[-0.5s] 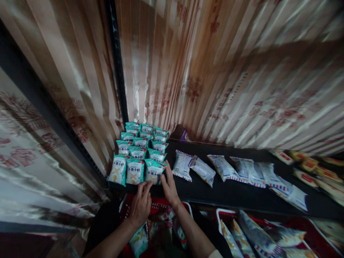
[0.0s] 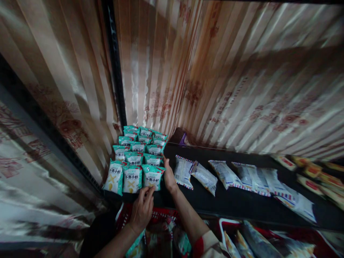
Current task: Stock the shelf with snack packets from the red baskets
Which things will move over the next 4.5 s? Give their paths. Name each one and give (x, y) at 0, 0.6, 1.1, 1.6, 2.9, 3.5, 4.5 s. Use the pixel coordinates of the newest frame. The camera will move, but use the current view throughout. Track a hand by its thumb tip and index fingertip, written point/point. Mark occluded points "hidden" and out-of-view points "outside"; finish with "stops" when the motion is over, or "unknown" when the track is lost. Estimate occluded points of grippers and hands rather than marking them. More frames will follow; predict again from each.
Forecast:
teal and white snack packet: (137, 245) hidden hidden hidden (138, 231) (141, 227) outside
white packet with purple striped ends: (184, 172) (184, 172) (184, 172) (184, 172) (198, 169) stops
white packet with purple striped ends: (205, 178) (205, 178) (205, 178) (205, 178) (218, 185) (223, 186) (223, 186)
left hand: (150, 198)/(154, 188) (148, 200)/(153, 188) (149, 201)/(154, 188) (148, 202)/(155, 189) (138, 248)/(143, 230) (139, 240)/(140, 223) outside
right hand: (169, 160)/(163, 154) (167, 149)/(161, 146) unknown

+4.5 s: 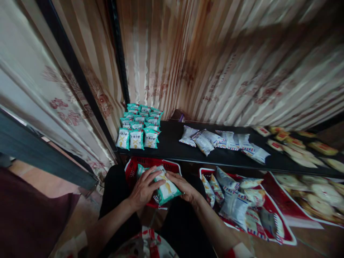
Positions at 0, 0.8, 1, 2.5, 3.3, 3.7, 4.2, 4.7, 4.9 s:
teal and white snack packet: (164, 186) (169, 169) (173, 164) (171, 123) (168, 122) stops
left hand: (156, 185)/(165, 182) (162, 170)/(160, 161) (165, 164)/(163, 156) (170, 125)/(169, 123) (171, 126)/(171, 124) (173, 147)/(174, 143) (156, 188)/(158, 184) (164, 203)/(166, 196) (162, 199)/(165, 192)
right hand: (166, 174)/(161, 174) (173, 166)/(169, 161) (176, 162)/(173, 156) (173, 119)/(176, 118) (172, 122)/(174, 119) (175, 139)/(174, 135) (165, 176)/(161, 174) (167, 196)/(167, 194) (168, 194)/(166, 194)

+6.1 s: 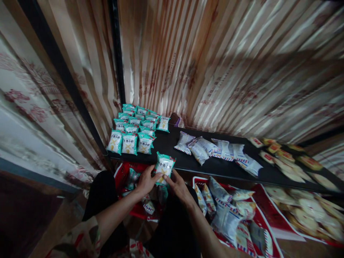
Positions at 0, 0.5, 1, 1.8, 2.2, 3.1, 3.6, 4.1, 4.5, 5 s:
teal and white snack packet: (164, 169) (169, 142) (168, 127) (165, 125) (165, 125) (162, 129) stops
left hand: (160, 174)/(158, 167) (166, 154)/(163, 145) (167, 139)/(163, 134) (164, 136)/(162, 132) (165, 136)/(162, 131) (161, 170)/(164, 166) (154, 200)/(159, 194) (157, 200)/(157, 186) (156, 196)/(155, 183) (154, 182)/(149, 173)
right hand: (165, 175)/(164, 167) (170, 146)/(174, 143) (170, 132)/(172, 131) (167, 130)/(169, 130) (166, 130)/(169, 130) (164, 166)/(161, 162) (162, 190)/(159, 188) (163, 184)/(161, 182) (164, 179)/(162, 182) (174, 187)/(172, 177)

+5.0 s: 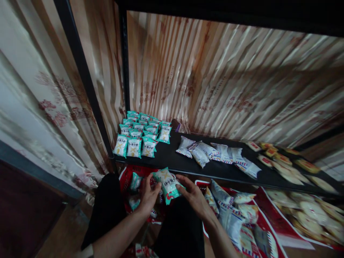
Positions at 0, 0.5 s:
left hand: (159, 182)/(154, 175) (165, 179)/(155, 168)

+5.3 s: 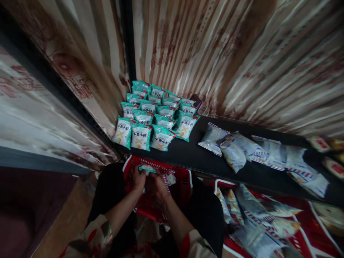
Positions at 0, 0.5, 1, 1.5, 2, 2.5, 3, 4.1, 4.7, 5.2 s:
teal and white snack packet: (147, 171) (153, 194) (168, 194) (189, 160) (187, 138) (184, 134) stops
teal and white snack packet: hidden hidden hidden (138, 205) hidden hidden hidden hidden (142, 188) (145, 189)
left hand: (143, 172)/(143, 167) (147, 204)/(145, 199) (159, 210)/(160, 199) (179, 181)/(183, 165) (181, 162)/(183, 145) (180, 158)/(182, 142) (181, 160)/(181, 142) unknown
right hand: (151, 174)/(152, 171) (161, 195)/(162, 193) (177, 216)/(174, 197) (193, 173)/(198, 162) (189, 148)/(194, 139) (187, 143)/(192, 134) (186, 144)/(190, 136) (143, 197)/(139, 194) (143, 193)/(143, 187) (153, 185)/(153, 184)

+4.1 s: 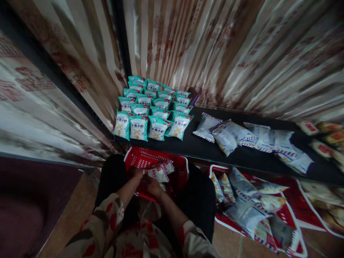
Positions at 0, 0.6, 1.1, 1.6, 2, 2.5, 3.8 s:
teal and white snack packet: hidden (143, 175) (145, 174) (165, 175) (190, 152) (185, 137) (187, 136)
right hand: (144, 183)/(141, 181) (144, 179)/(144, 175) (152, 170)/(152, 171) (168, 179)/(171, 166) (187, 157)/(193, 146) (182, 142)/(190, 133) (196, 124)/(196, 119)

